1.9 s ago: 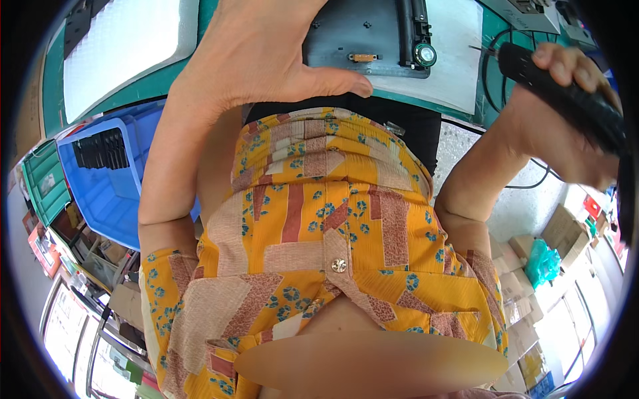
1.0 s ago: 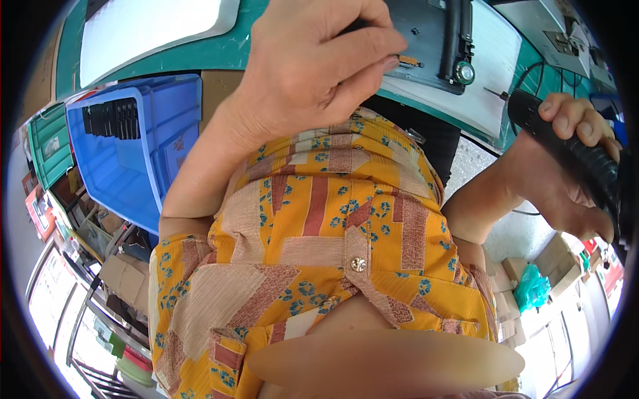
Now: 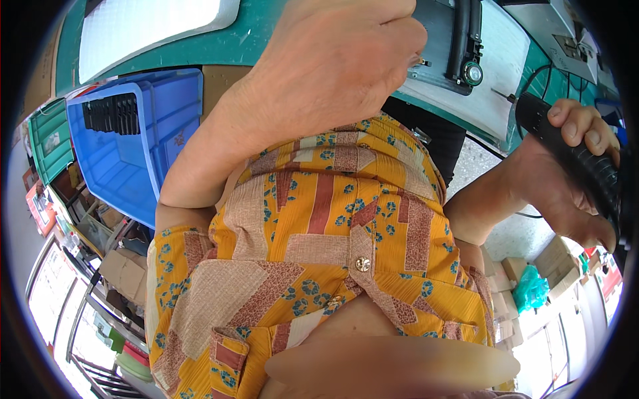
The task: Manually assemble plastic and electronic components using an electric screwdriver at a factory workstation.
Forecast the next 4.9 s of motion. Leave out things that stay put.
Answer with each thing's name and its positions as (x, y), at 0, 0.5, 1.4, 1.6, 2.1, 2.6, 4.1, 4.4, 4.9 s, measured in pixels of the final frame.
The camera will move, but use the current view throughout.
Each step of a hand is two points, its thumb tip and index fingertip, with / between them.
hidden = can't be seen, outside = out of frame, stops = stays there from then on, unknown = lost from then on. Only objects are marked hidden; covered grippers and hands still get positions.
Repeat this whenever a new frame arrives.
black electric screwdriver: (581, 162) (583, 160) (592, 164) (596, 172) hidden hidden hidden (614, 159) (602, 139)
black plastic housing plate: (429, 36) (430, 24) (429, 5) (427, 5) (413, 23) (429, 28) (424, 22) (428, 26) (428, 25)
left hand: (398, 53)/(393, 52) (396, 58)/(390, 53) (448, 74)/(472, 70) (439, 82)/(462, 75) (435, 91)/(459, 85) (456, 101)/(474, 93) (460, 104)/(478, 91) (456, 94)/(462, 88) (463, 96)/(464, 89)
right hand: (588, 275)/(611, 161) (591, 272)/(613, 160) (588, 268)/(619, 159) (582, 274)/(620, 170) unknown

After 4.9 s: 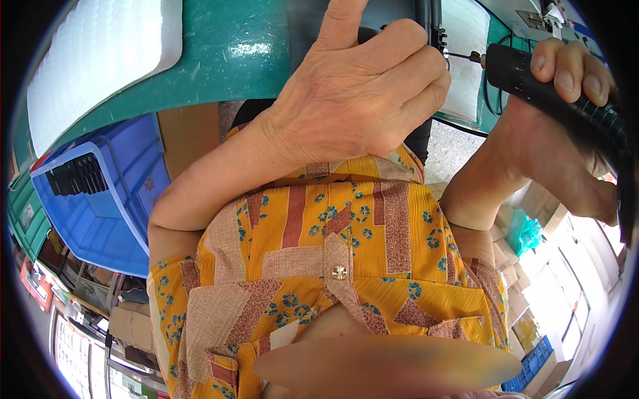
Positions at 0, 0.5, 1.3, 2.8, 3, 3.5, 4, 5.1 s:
black electric screwdriver: (569, 102) (573, 105) (572, 106) hidden hidden hidden (585, 162) (565, 141)
black plastic housing plate: (369, 20) (372, 19) (380, 21) (375, 20) (375, 20) (374, 22) (378, 1) (385, 30)
left hand: (416, 87)/(416, 79) (414, 91)/(415, 83) (419, 92)/(421, 87) (423, 95)/(435, 85) (424, 95)/(436, 85) (424, 97)/(437, 85) (419, 72)/(433, 63) (421, 72)/(430, 68)
right hand: (598, 233)/(594, 110) (596, 245)/(600, 123) (593, 254)/(606, 137) unknown

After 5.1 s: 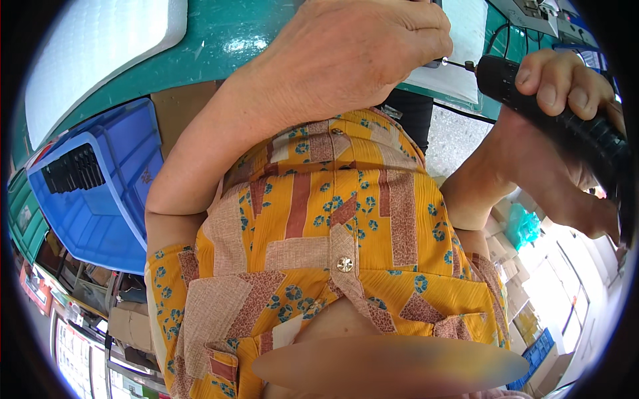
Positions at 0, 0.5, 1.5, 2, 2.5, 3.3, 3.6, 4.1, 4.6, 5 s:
black electric screwdriver: (569, 122) (562, 146) hidden hidden hidden (557, 115) (546, 111) (541, 94) (533, 89) (532, 88)
black plastic housing plate: (389, 12) (396, 7) outside outside (358, 2) (366, 23) (372, 21) stops
left hand: (426, 53)/(434, 49) (423, 54)/(433, 42) (367, 71)/(403, 53) (368, 76)/(404, 56) (368, 75)/(403, 57) (338, 55)/(354, 44) (343, 59)/(353, 51) (350, 52)/(353, 46) (350, 62)/(354, 47) (352, 61)/(353, 55)
right hand: (580, 274)/(607, 147) (577, 279)/(616, 162) unknown

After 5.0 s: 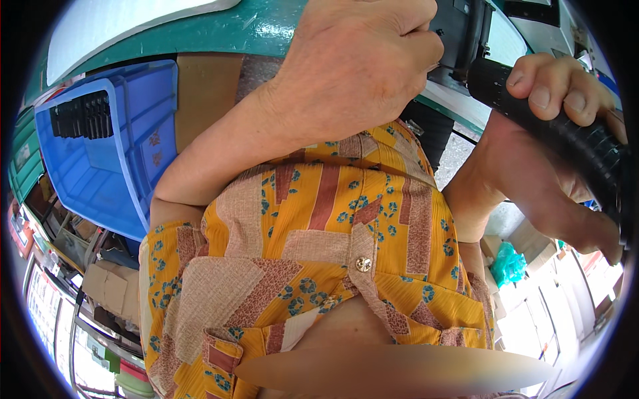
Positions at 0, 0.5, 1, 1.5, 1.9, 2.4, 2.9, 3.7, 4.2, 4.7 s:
black electric screwdriver: (567, 132) (599, 230) (604, 121) (575, 128) (571, 109) (565, 85) (569, 92) (597, 104) (607, 168) (617, 181)
black plastic housing plate: (443, 32) (440, 28) (432, 4) (444, 17) (442, 17) (442, 14) (446, 15) (442, 6) (431, 5) (432, 12)
left hand: (410, 64)/(416, 59) (427, 82)/(445, 68) (419, 41)/(428, 30) (419, 29)/(425, 24) (411, 26)/(423, 26) (421, 27)/(425, 25) (424, 30)/(423, 27) (413, 34)/(417, 28) (419, 37)/(427, 31) (412, 39)/(428, 40)

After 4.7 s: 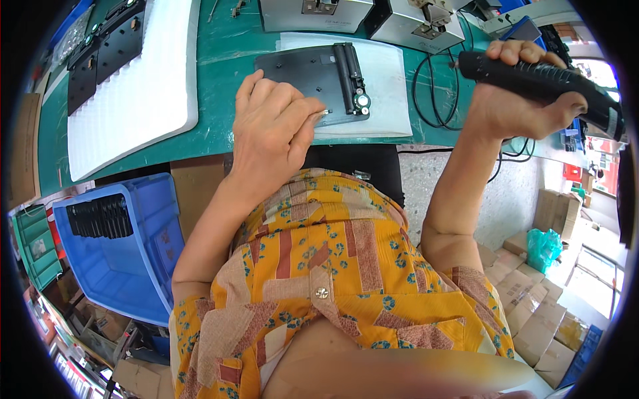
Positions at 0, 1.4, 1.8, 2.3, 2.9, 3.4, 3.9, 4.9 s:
black electric screwdriver: (547, 85) (494, 10) (440, 68) (412, 46) (395, 48) (382, 60) (369, 76) (440, 80)
black plastic housing plate: (313, 86) (313, 90) (307, 93) (308, 97) (309, 96) (307, 97) (305, 96) (290, 99)
left hand: (310, 114)/(319, 109) (309, 123)/(316, 114) (295, 128)/(293, 100) (302, 129)/(293, 108) (304, 128)/(293, 110) (305, 132)/(292, 117) (307, 131)/(292, 114) (280, 128)/(260, 69)
right hand: (582, 129)/(548, 56) (552, 4)/outside (543, 61)/(445, 14) (522, 45)/(418, 10) (524, 68)/(393, 23) (516, 95)/(365, 43) (525, 147)/(347, 67) (489, 98)/(444, 43)

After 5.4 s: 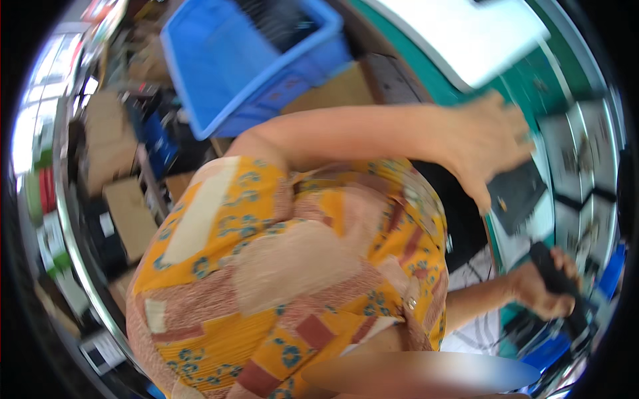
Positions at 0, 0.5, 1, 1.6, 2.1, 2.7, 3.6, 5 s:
black electric screwdriver: (561, 287) (571, 280) (576, 290) (574, 283) (572, 281) (573, 279) (575, 277) (575, 283)
black plastic housing plate: (514, 190) (533, 177) (550, 209) (353, 143) (266, 62) (269, 70) (257, 80) (286, 57)
left hand: (482, 199)/(522, 148) (512, 230)/(542, 192) (563, 260)/(592, 168) (335, 59)/(413, 114) (235, 40)/(262, 33) (263, 64)/(261, 70) (249, 68)/(247, 69) (279, 54)/(283, 50)
right hand: (568, 308)/(576, 276) (584, 291)/(584, 260) (588, 291)/(589, 268) (586, 296)/(587, 265) (587, 289)/(587, 262) (591, 284)/(587, 264) (597, 281)/(592, 266) (589, 293)/(589, 267)

